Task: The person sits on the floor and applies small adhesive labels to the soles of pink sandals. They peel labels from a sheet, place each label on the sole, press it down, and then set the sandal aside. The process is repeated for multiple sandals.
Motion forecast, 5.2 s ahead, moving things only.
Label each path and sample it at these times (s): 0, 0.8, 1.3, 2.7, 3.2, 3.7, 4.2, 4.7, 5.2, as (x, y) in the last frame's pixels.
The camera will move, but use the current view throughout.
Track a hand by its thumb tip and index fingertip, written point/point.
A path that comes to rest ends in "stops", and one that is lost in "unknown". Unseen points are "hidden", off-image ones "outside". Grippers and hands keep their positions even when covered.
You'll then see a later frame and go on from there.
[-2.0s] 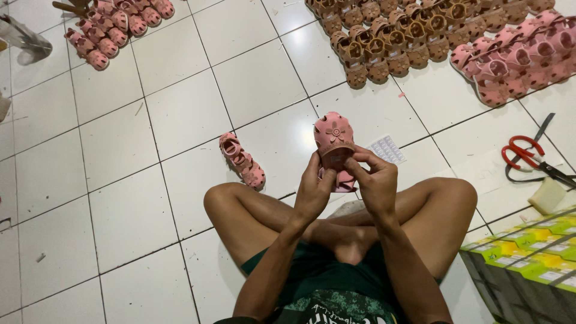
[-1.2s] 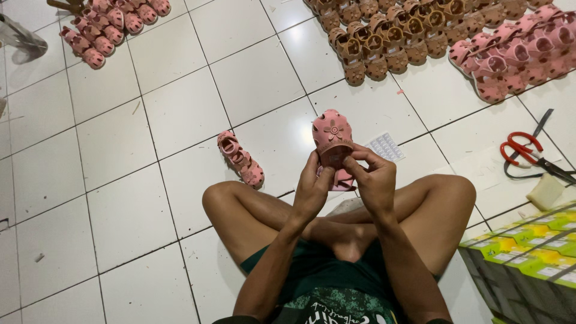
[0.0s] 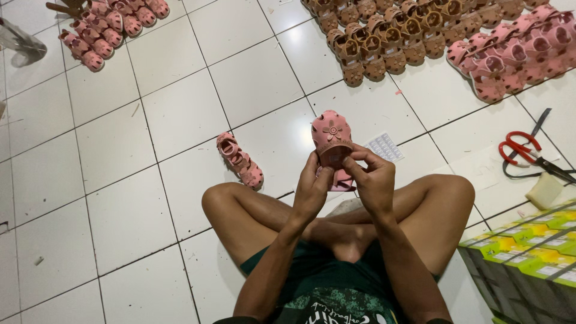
pink sandal: (333, 147) (333, 147) (331, 146) (331, 156) (335, 154) (337, 198) (355, 201) (384, 155) (436, 134)
pink sandal: hidden hidden hidden (334, 121) (334, 121) (334, 121) (334, 121) (342, 124) (411, 97)
left hand: (330, 166)/(334, 153) (328, 161)/(333, 154) (328, 157)/(332, 151) (337, 166)/(338, 160) (316, 156)/(333, 148) (328, 200)/(336, 192) (346, 196)/(353, 190) (329, 135)/(324, 135) (392, 118)/(390, 123)
right hand: (347, 158)/(345, 158) (346, 157)/(344, 156) (345, 157)/(343, 156) (349, 157)/(353, 141) (352, 144)/(348, 137) (341, 201)/(344, 172) (370, 196)/(369, 178) (399, 165)/(406, 156) (443, 153)/(456, 145)

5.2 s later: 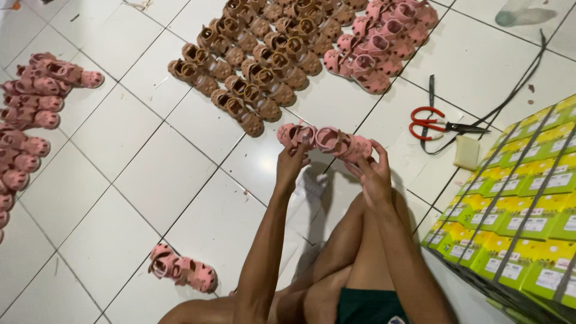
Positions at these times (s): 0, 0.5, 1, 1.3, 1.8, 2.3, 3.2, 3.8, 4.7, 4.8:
pink sandal: (344, 145) (370, 119) (362, 105) (359, 105) (353, 97) stops
pink sandal: (296, 136) (340, 91) (333, 87) (329, 86) (322, 81) stops
pink sandal: (195, 274) (195, 274) (195, 274) (195, 274) (195, 274) (195, 274) (194, 254) (259, 225) (211, 227) (211, 227)
left hand: (303, 143)/(306, 147) (346, 106)/(338, 109) (339, 102)/(336, 103) (335, 98)/(332, 100) (336, 139)/(333, 138) (397, 279)/(390, 262) (203, 238)/(176, 252) (262, 233)/(253, 220) (235, 235)/(224, 228) (256, 250)/(248, 241)
right hand: (361, 156)/(370, 141) (378, 127)/(388, 121) (364, 123)/(381, 110) (361, 125)/(376, 111) (358, 131)/(377, 112) (314, 166)/(327, 145) (304, 185)/(308, 182) (276, 237)/(270, 218) (281, 248)/(275, 232) (281, 249)/(276, 234)

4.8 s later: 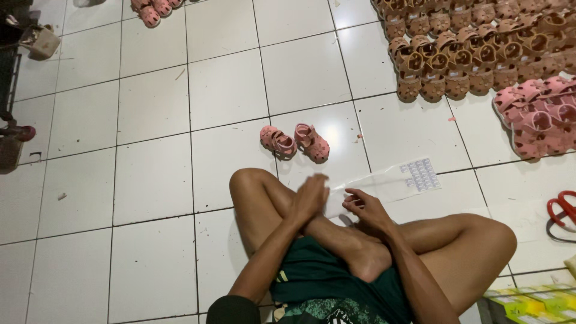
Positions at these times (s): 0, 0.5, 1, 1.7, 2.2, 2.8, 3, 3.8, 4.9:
pink sandal: (312, 143) (312, 143) (312, 143) (312, 143) (312, 143) (324, 149) (347, 169) (327, 148) (315, 146)
left hand: (329, 189)/(328, 178) (308, 218)/(305, 196) (285, 149)/(278, 140) (321, 243)/(328, 221) (317, 166)/(310, 148) (329, 157)/(325, 149) (349, 181)/(347, 170) (329, 157)/(319, 143) (316, 161)/(305, 148)
right hand: (344, 205)/(346, 192) (346, 207)/(346, 195) (349, 204)/(350, 193) (347, 205)/(350, 190) (347, 210)/(347, 193) (350, 196)/(351, 186) (359, 188)/(361, 173) (357, 197)/(368, 175) (464, 308)/(416, 292)

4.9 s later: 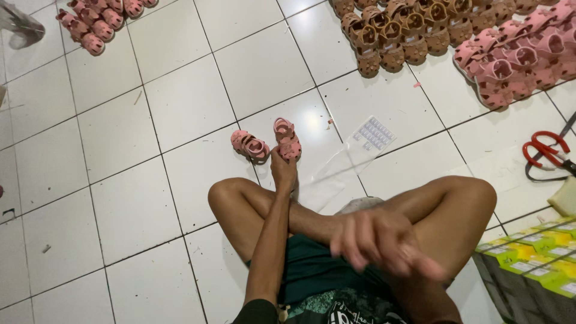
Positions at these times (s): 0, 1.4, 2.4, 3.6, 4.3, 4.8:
sheet of adhesive labels: (347, 162) (347, 162) (370, 145) (386, 173) (367, 192) (346, 191)
left hand: (293, 154)/(279, 144) (295, 153)/(280, 144) (357, 151)/(345, 139) (363, 166)/(369, 164) (364, 163)/(367, 160) (355, 165)/(357, 158)
right hand: (444, 278)/(396, 271) outside (376, 167)/(379, 160) (379, 175)/(385, 165) (415, 172)/(405, 158) (420, 177)/(407, 162)

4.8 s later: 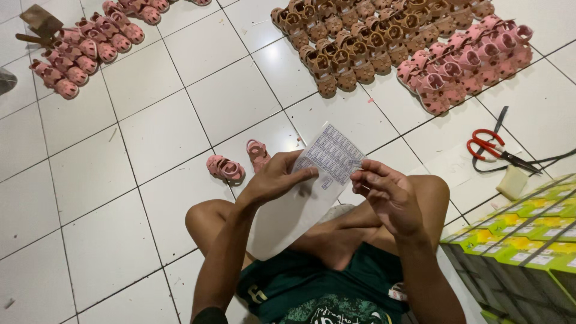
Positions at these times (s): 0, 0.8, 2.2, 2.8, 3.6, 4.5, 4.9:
pink sandal: (258, 155) (258, 155) (258, 155) (263, 162) (298, 167) stops
sheet of adhesive labels: (304, 189) (313, 172) (305, 187) (294, 188) stops
left hand: (316, 172)/(320, 167) (328, 175)/(331, 155) (294, 163)/(287, 157) (280, 172)/(264, 162) (308, 186)/(295, 173) (309, 185)/(286, 161) (306, 185)/(292, 163)
right hand: (374, 176)/(363, 165) (341, 180)/(360, 157) (361, 176)/(358, 168) (360, 178)/(356, 170) (369, 182)/(361, 172) stops

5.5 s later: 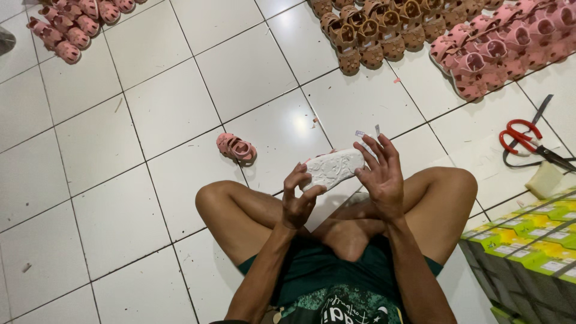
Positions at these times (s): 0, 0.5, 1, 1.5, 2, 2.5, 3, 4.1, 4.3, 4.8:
pink sandal: (332, 168) (333, 169) (323, 164) (306, 152) (288, 148) stops
sheet of adhesive labels: (326, 202) (326, 202) (326, 202) (326, 202) (326, 202) (350, 160) (341, 142) (332, 151) stops
left hand: (315, 186)/(321, 187) (313, 184)/(317, 190) (307, 174)/(308, 176) (295, 163)/(285, 146) (288, 156)/(270, 147) (316, 177)/(310, 161) (340, 171)/(340, 154) (339, 167)/(341, 158) (337, 168)/(340, 157) (338, 171)/(343, 152)
right hand: (358, 172)/(380, 136) (361, 176)/(386, 137) (355, 173)/(376, 136) (384, 176)/(381, 148) (385, 170)/(387, 146) (387, 154)/(393, 147) (369, 145)/(377, 138) (362, 141)/(369, 134) (353, 144)/(361, 137) (350, 145)/(359, 140)

